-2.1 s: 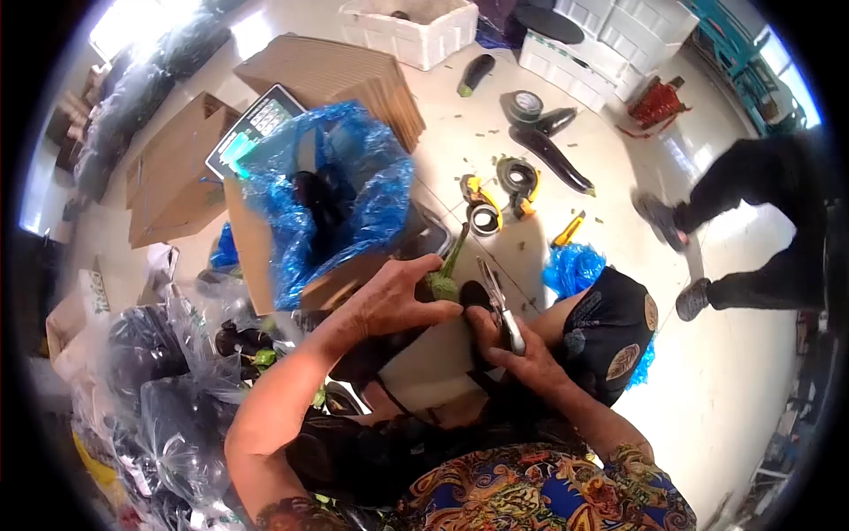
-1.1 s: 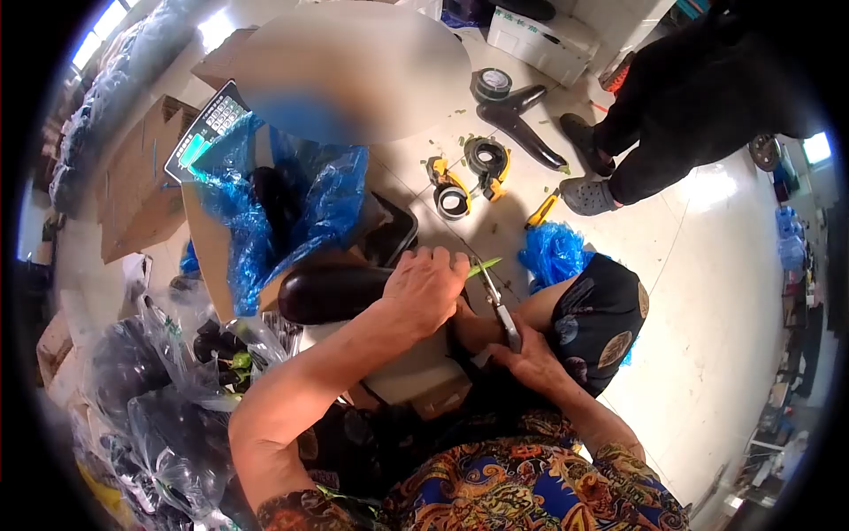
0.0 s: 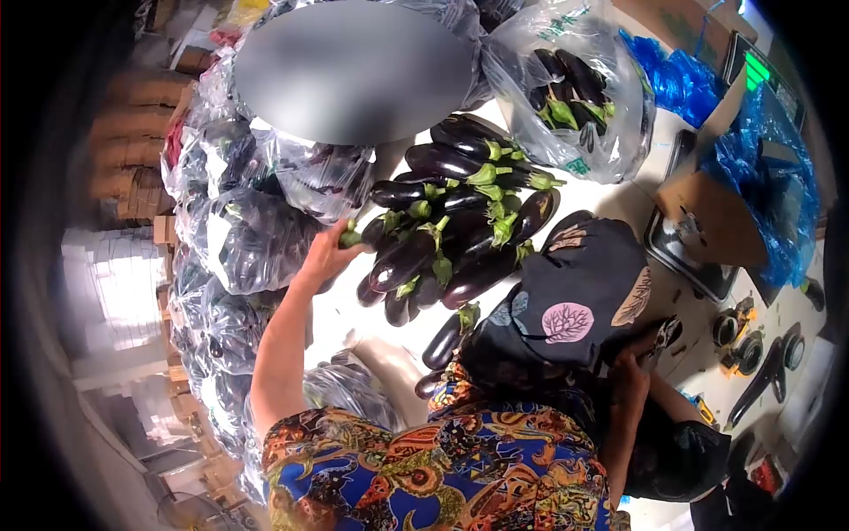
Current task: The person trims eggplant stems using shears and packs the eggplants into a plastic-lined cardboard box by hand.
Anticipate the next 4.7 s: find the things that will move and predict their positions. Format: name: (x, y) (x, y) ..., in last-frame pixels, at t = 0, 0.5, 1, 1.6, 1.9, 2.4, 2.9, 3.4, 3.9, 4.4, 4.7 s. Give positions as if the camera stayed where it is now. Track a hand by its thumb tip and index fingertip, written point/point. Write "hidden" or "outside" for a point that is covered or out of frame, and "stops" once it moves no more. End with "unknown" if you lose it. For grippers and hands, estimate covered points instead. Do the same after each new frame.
metal shears: (657, 345) (653, 342) (650, 339) (656, 339) (656, 338) (709, 325) (715, 415) (703, 403) (715, 421) (703, 422) (789, 380)
purple eggplant: (375, 231) (371, 237) (367, 257) stops
plump purple eggplant: (552, 73) (552, 73) (552, 73) (549, 73) (528, 53) (633, 115) (738, 355) (735, 353) (740, 349) (734, 315) (757, 313)
left hand: (363, 249)/(354, 226) (366, 252)/(355, 238) (416, 167)/(421, 155) (573, 124)/(575, 122) (557, 50)/(559, 46) unknown
right hand: (630, 354)/(628, 352) (627, 360)/(627, 358) (625, 347)/(626, 346) (636, 341)/(634, 344) (637, 341)/(638, 343) (690, 334)/(681, 313) (692, 431)/(698, 378) (684, 403)/(693, 388) (697, 424)/(720, 422) (688, 414)/(690, 418) (769, 389)/(774, 385)

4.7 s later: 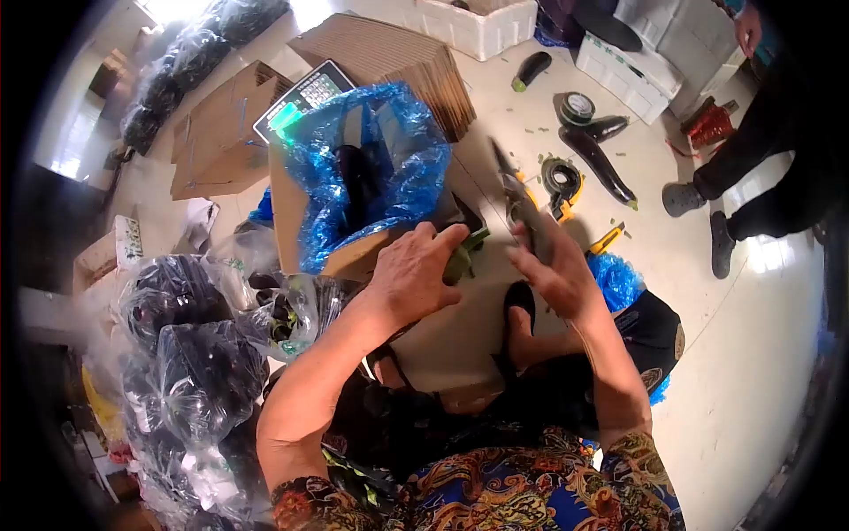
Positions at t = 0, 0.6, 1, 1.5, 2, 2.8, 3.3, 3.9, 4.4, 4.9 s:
metal shears: (520, 206) (483, 340) (460, 336) (456, 356) (458, 347) (462, 335) (444, 331) (475, 338) (518, 309) (487, 337)
plump purple eggplant: (424, 265) (228, 415) (283, 490) (293, 498) (326, 512) (328, 506) stops
slender purple eggplant: hidden hidden (269, 280) (269, 280) (269, 280) (269, 280) (247, 322) (350, 331) (386, 289) (296, 374)
left hand: (451, 288)/(463, 232) (226, 408)/(194, 375) (291, 491)/(271, 476) (299, 498)/(279, 490) (332, 515)/(312, 506) (283, 319)/(278, 298) (249, 322)/(237, 314) (386, 334)/(407, 283) (438, 294)/(474, 266) (305, 363)/(302, 325)
right hand: (513, 252)/(519, 234) (478, 368)/(478, 355) (459, 362)/(460, 353) (448, 372)/(452, 364) (454, 373)/(466, 334) (456, 363)/(461, 359) (437, 358)/(445, 344) (457, 376)/(473, 337) (497, 341)/(511, 320) (479, 362)/(482, 355)

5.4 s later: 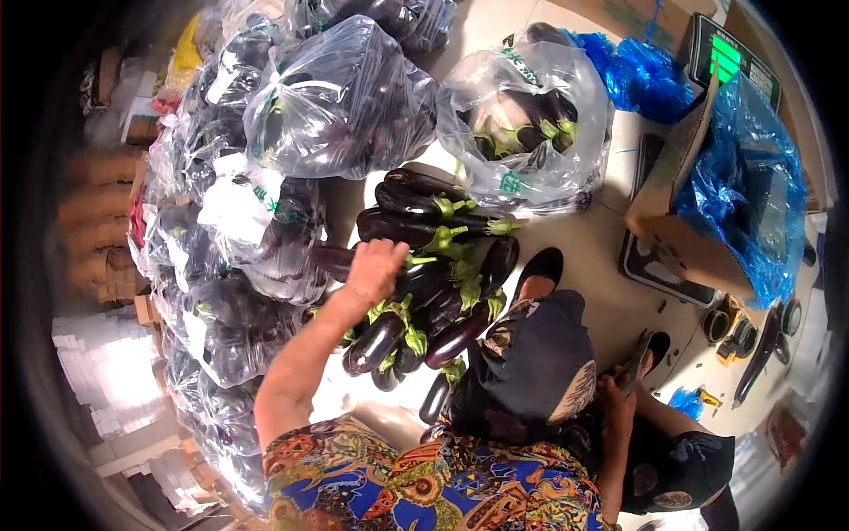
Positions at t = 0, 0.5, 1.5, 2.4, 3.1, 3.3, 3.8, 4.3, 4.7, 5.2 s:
metal shears: (634, 365) (634, 366) (632, 364) (638, 360) (670, 382) (694, 415) (692, 440) (686, 444) (676, 435) (642, 396)
slender purple eggplant: (358, 263) (404, 241) (382, 265) stops
purple eggplant: hidden hidden hidden (529, 146) (732, 278) (729, 354) (725, 387) (723, 366) (732, 376) (335, 336)
left hand: (386, 272)/(402, 254) (397, 225)/(385, 203) (522, 142)/(519, 133) (552, 143)/(532, 139) (710, 330)/(752, 228) (705, 379)/(760, 336) (701, 401)/(742, 408) (699, 396)/(729, 419) (713, 392)/(757, 402) (352, 365)/(333, 300)
right hand: (611, 379)/(614, 370) (612, 379)/(616, 370) (612, 376)/(615, 370) (620, 369)/(621, 362) (642, 402)/(658, 379) (661, 437)/(690, 410) (665, 454)/(700, 435) (667, 451)/(679, 441) (656, 436)/(658, 429) (623, 409)/(625, 398)

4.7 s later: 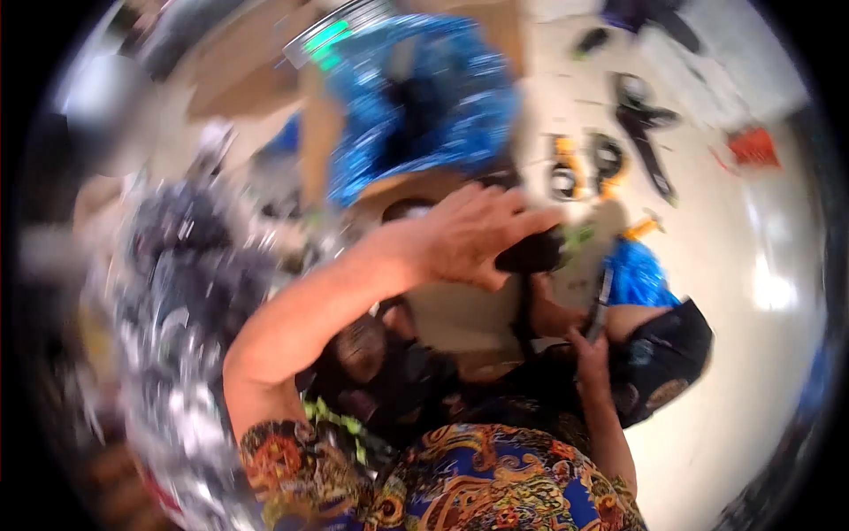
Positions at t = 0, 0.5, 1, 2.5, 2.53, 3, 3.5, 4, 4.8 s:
metal shears: (598, 305) (519, 317) (510, 315) (509, 299) (508, 298) (514, 296) (535, 297) (599, 296) (604, 284)
purple eggplant: (491, 242) (265, 451) (392, 460) hidden hidden hidden hidden hidden hidden
purple eggplant: hidden hidden hidden (310, 250) (312, 250) (284, 248) (441, 233) (521, 235) (518, 214)
left hand: (500, 270)/(564, 216) (284, 465)/(244, 434) (409, 466)/(379, 460) (329, 241)/(294, 246) (329, 241)/(295, 248) (297, 239)/(273, 243) (451, 261)/(473, 179) (539, 268)/(592, 219) (537, 245)/(592, 203)
right hand: (573, 328)/(577, 318) (513, 342)/(514, 331) (507, 344)/(509, 335) (498, 321)/(507, 318) (498, 321)/(506, 318) (500, 323)/(507, 315) (510, 337)/(532, 290) (576, 334)/(602, 282) (579, 309)/(587, 290)

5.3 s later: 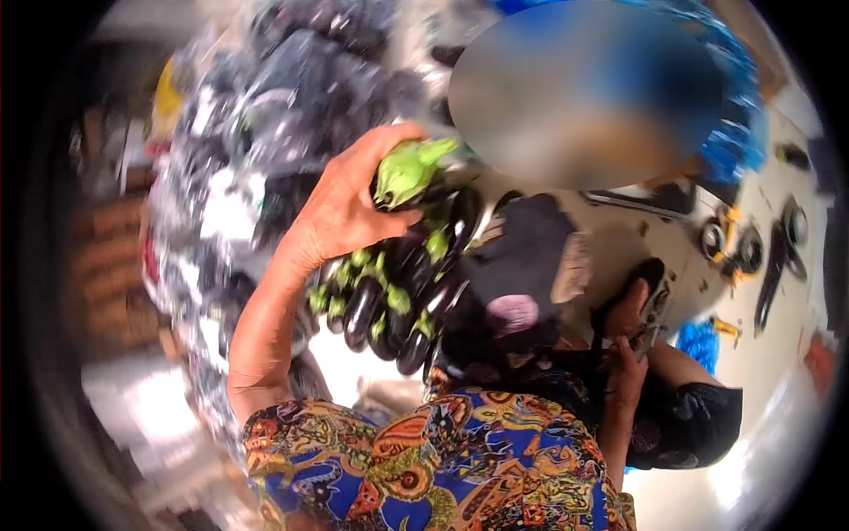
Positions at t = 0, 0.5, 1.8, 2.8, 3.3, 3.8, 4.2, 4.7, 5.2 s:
metal shears: (649, 323) (625, 311) (634, 300) (645, 302) (716, 378) (716, 376) (665, 336) (622, 314) (612, 312)
purple eggplant: (395, 186) (361, 369) hidden hidden hidden hidden hidden (374, 377) (374, 377)
purple eggplant: hidden hidden hidden (515, 40) (740, 278) (736, 275) (712, 182) (300, 339) (351, 346)
left hand: (409, 213)/(422, 138) (376, 378)/(365, 353) (454, 110)/(434, 97) (531, 70)/(541, 7) (725, 310)/(770, 313) (722, 319)/(759, 340) (715, 202)/(802, 162) (314, 343)/(303, 322) (366, 359)/(355, 342)
right hand: (623, 338)/(625, 330) (604, 327)/(606, 317) (616, 313)/(617, 314) (613, 323)/(633, 304) (682, 398)/(725, 365) (686, 386)/(707, 372) (644, 345)/(648, 332) (601, 331)/(605, 318) (591, 332)/(600, 317)

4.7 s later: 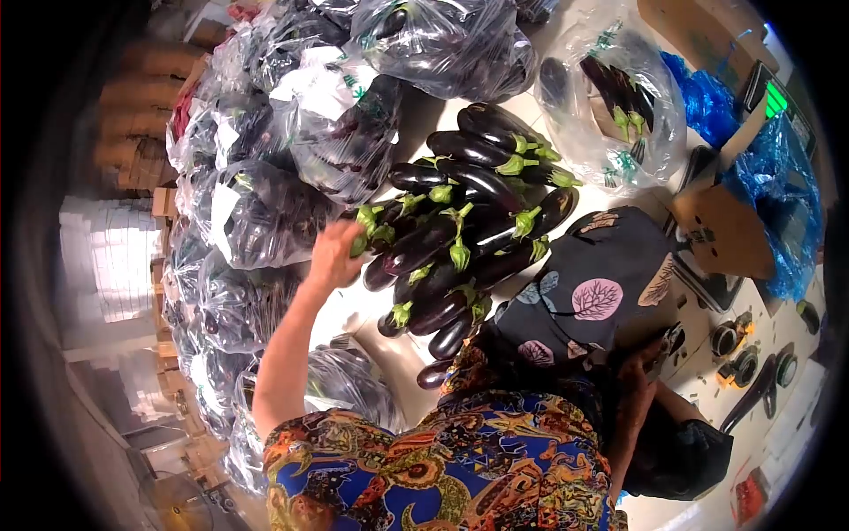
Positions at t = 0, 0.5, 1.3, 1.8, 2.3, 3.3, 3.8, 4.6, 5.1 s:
metal shears: (659, 354) (651, 350) (661, 351) (655, 334) (656, 335) (671, 367) (713, 423) (689, 416) (661, 354)
purple eggplant: (348, 244) (377, 278) hidden hidden hidden hidden hidden hidden (391, 292)
purple eggplant: (553, 82) (553, 82) (553, 82) (553, 82) (601, 103) (775, 242) (775, 386) (796, 362) (400, 209)
open clear plastic bag: (613, 104) (613, 104) (614, 99) (593, 112) (635, 92) stops
left hand: (358, 256)/(361, 228) (386, 298)/(384, 275) (590, 147)/(591, 146) (560, 118)/(537, 116) (600, 129)/(618, 123) (773, 246)/(755, 229) (742, 371)/(777, 380) (766, 346)/(808, 351) (407, 239)/(404, 182)
right hand: (639, 361)/(642, 353) (631, 359)/(636, 351) (643, 354)/(643, 355) (642, 337)/(641, 340) (643, 337)/(643, 339) (656, 366)/(658, 359) (691, 428)/(720, 421) (671, 413)/(674, 408) (639, 365)/(637, 358)

